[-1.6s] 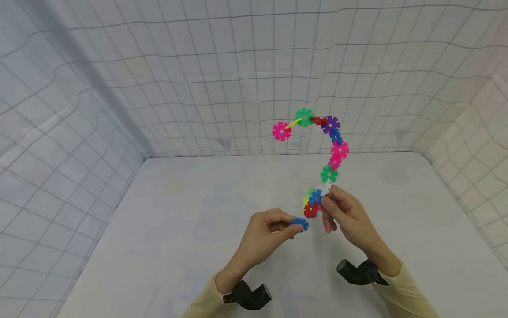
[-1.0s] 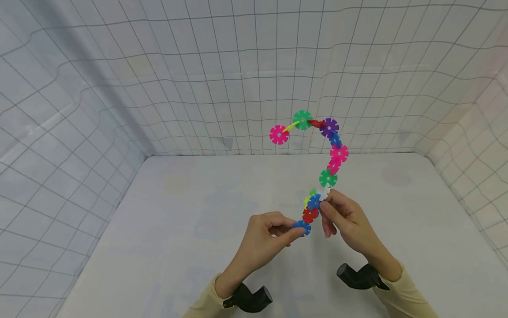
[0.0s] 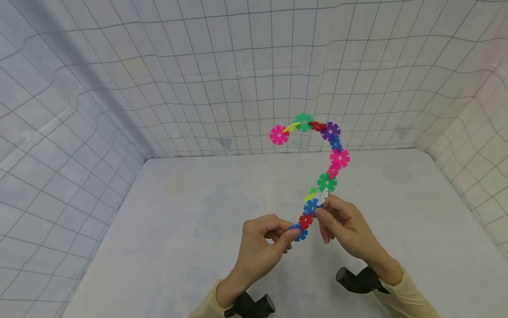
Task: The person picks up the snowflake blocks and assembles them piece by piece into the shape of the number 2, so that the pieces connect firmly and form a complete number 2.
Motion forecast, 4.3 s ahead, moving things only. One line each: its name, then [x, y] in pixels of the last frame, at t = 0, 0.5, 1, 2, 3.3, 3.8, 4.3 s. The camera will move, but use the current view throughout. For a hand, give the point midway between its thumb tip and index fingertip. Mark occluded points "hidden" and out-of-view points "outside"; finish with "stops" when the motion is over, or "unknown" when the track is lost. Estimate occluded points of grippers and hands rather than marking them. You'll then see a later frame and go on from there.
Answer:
multicolored snowflake block chain: [327, 183] [330, 185] [331, 186] [326, 181] [318, 178] [305, 170] [287, 162]
blue snowflake block: [298, 232] [297, 231] [297, 229] [296, 222] [296, 224] [288, 213] [270, 206]
left hand: [292, 233] [290, 229] [289, 227] [286, 218] [287, 222] [277, 212] [260, 204]
right hand: [310, 218] [310, 220] [311, 221] [310, 214] [305, 212] [307, 197] [326, 207]

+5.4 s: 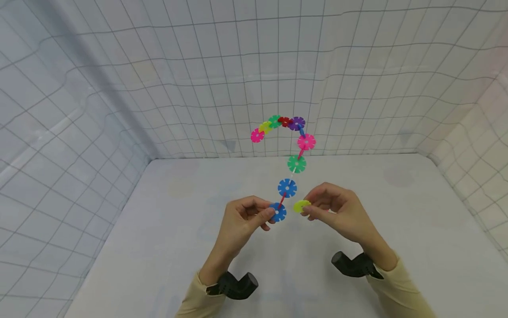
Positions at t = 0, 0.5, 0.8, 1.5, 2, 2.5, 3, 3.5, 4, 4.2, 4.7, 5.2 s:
multicolored snowflake block chain: [297, 163] [302, 168] [306, 171] [311, 174] [314, 178] [317, 181] [303, 170] [294, 163] [295, 163] [295, 164] [294, 161] [299, 165]
blue snowflake block: [277, 212] [280, 216] [281, 219] [283, 221] [283, 223] [280, 221] [274, 211] stops
yellow snowflake block: [302, 207] [299, 213] [298, 215] [300, 217] [298, 221] [294, 221] [288, 209] [282, 203] [282, 205] [282, 206] [281, 204] [285, 207]
left hand: [267, 210] [270, 215] [270, 217] [273, 220] [274, 221] [272, 219] [266, 210] [260, 204] [259, 206] stops
right hand: [299, 208] [296, 214] [298, 220] [302, 223] [300, 227] [295, 226] [302, 204] [304, 210] [303, 213] [298, 211] [300, 203] [303, 206]

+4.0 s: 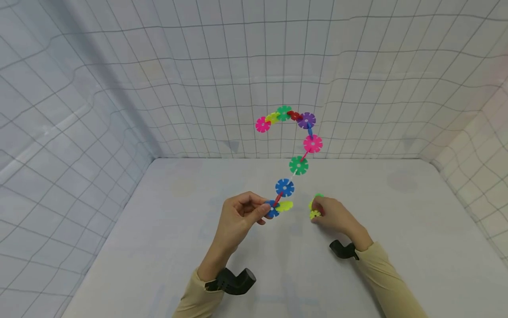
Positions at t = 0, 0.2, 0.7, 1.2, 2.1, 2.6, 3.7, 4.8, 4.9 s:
multicolored snowflake block chain: [298, 165] [299, 166] [297, 163] [303, 167] [310, 173] [313, 176] [320, 179] [316, 178] [313, 175]
blue snowflake block: [271, 209] [271, 210] [271, 209] [274, 211] [277, 216] [279, 218] [281, 215] [280, 213] [278, 210]
yellow snowflake block: [284, 207] [284, 207] [284, 205] [287, 209] [291, 214] [292, 216] [295, 215] [293, 211] [291, 209]
yellow snowflake block: [315, 214] [310, 213] [312, 207] [312, 209] [311, 212] [308, 215] [308, 213] [306, 210] [305, 207]
left hand: [262, 206] [261, 206] [261, 207] [264, 209] [267, 214] [270, 216] [273, 213] [273, 210] [271, 209]
right hand: [304, 216] [299, 213] [302, 205] [306, 208] [304, 212] [302, 215] [301, 214] [304, 206] [308, 200]

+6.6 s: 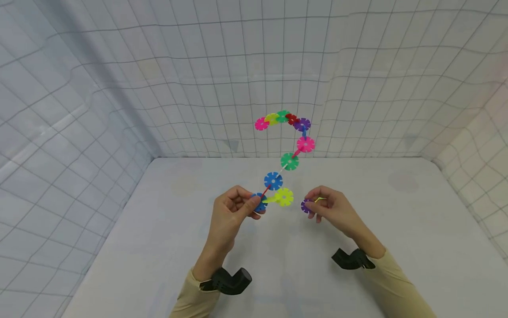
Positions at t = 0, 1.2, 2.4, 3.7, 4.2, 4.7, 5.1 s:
multicolored snowflake block chain: [290, 161] [306, 174] [309, 171] [306, 176] [304, 178] [294, 171] [294, 171]
blue snowflake block: [259, 202] [269, 211] [273, 211] [271, 210] [261, 206] [252, 201] [250, 201]
yellow snowflake block: [271, 201] [281, 211] [286, 210] [281, 210] [275, 208] [265, 203] [263, 203]
yellow snowflake block: [284, 197] [295, 210] [300, 208] [295, 208] [288, 205] [278, 201] [277, 201]
purple snowflake block: [307, 206] [313, 210] [313, 209] [307, 211] [302, 211] [292, 204] [292, 206]
left hand: [250, 200] [260, 210] [264, 210] [292, 213] [282, 209] [273, 204] [272, 204]
right hand: [298, 205] [310, 212] [308, 213] [304, 214] [301, 213] [316, 204] [313, 206]

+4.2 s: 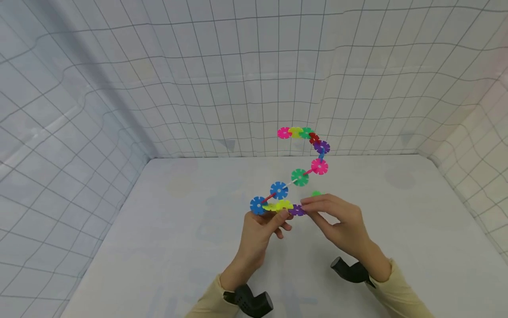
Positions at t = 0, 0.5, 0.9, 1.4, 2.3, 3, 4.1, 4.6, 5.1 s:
multicolored snowflake block chain: [300, 178] [290, 171] [290, 171] [286, 169] [285, 168] [290, 171] [295, 178] stops
blue snowflake block: [258, 206] [248, 201] [246, 201] [243, 199] [241, 197] [244, 199] [248, 209] stops
yellow snowflake block: [271, 208] [261, 203] [259, 203] [255, 201] [254, 199] [256, 202] [261, 211] stops
yellow snowflake block: [284, 205] [275, 200] [273, 201] [269, 199] [268, 197] [271, 200] [276, 208] stops
purple snowflake block: [298, 210] [288, 204] [288, 205] [284, 203] [282, 203] [286, 206] [291, 213] stops
yellow snowflake block: hidden [313, 203] [313, 203] [312, 206] [308, 205] [305, 212] stops
left hand: [279, 208] [269, 203] [269, 204] [264, 203] [264, 201] [266, 204] [272, 211] stops
right hand: [297, 212] [313, 203] [310, 204] [311, 206] [299, 203] [295, 210] [299, 216] stops

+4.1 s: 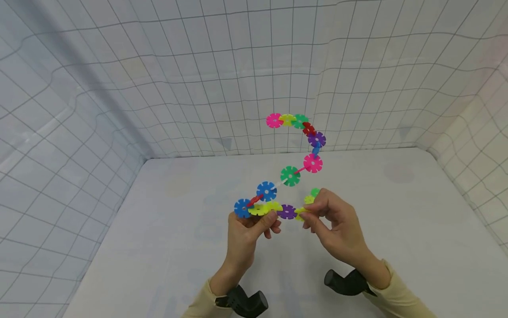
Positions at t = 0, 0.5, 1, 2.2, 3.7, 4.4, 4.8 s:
multicolored snowflake block chain: [291, 176] [291, 179] [294, 177] [286, 184] [263, 173] [267, 175] [271, 177]
blue snowflake block: [244, 208] [245, 211] [247, 208] [245, 212] [220, 199] [221, 199] [224, 199]
yellow snowflake block: [257, 210] [260, 213] [261, 210] [256, 214] [232, 201] [233, 201] [236, 202]
yellow snowflake block: [272, 207] [274, 210] [275, 208] [271, 214] [247, 201] [249, 202] [251, 204]
purple snowflake block: [287, 212] [289, 213] [290, 211] [284, 215] [261, 202] [263, 204] [266, 207]
yellow snowflake block: [302, 214] [303, 213] [302, 212] [297, 214] [276, 201] [277, 203] [281, 206]
pink snowflake block: hidden hidden hidden hidden [315, 198] [300, 209] [299, 209]
left hand: [267, 210] [270, 212] [272, 210] [285, 213] [264, 206] [266, 209] [268, 210]
right hand: [295, 215] [296, 215] [296, 214] [291, 210] [305, 198] [290, 209] [292, 211]

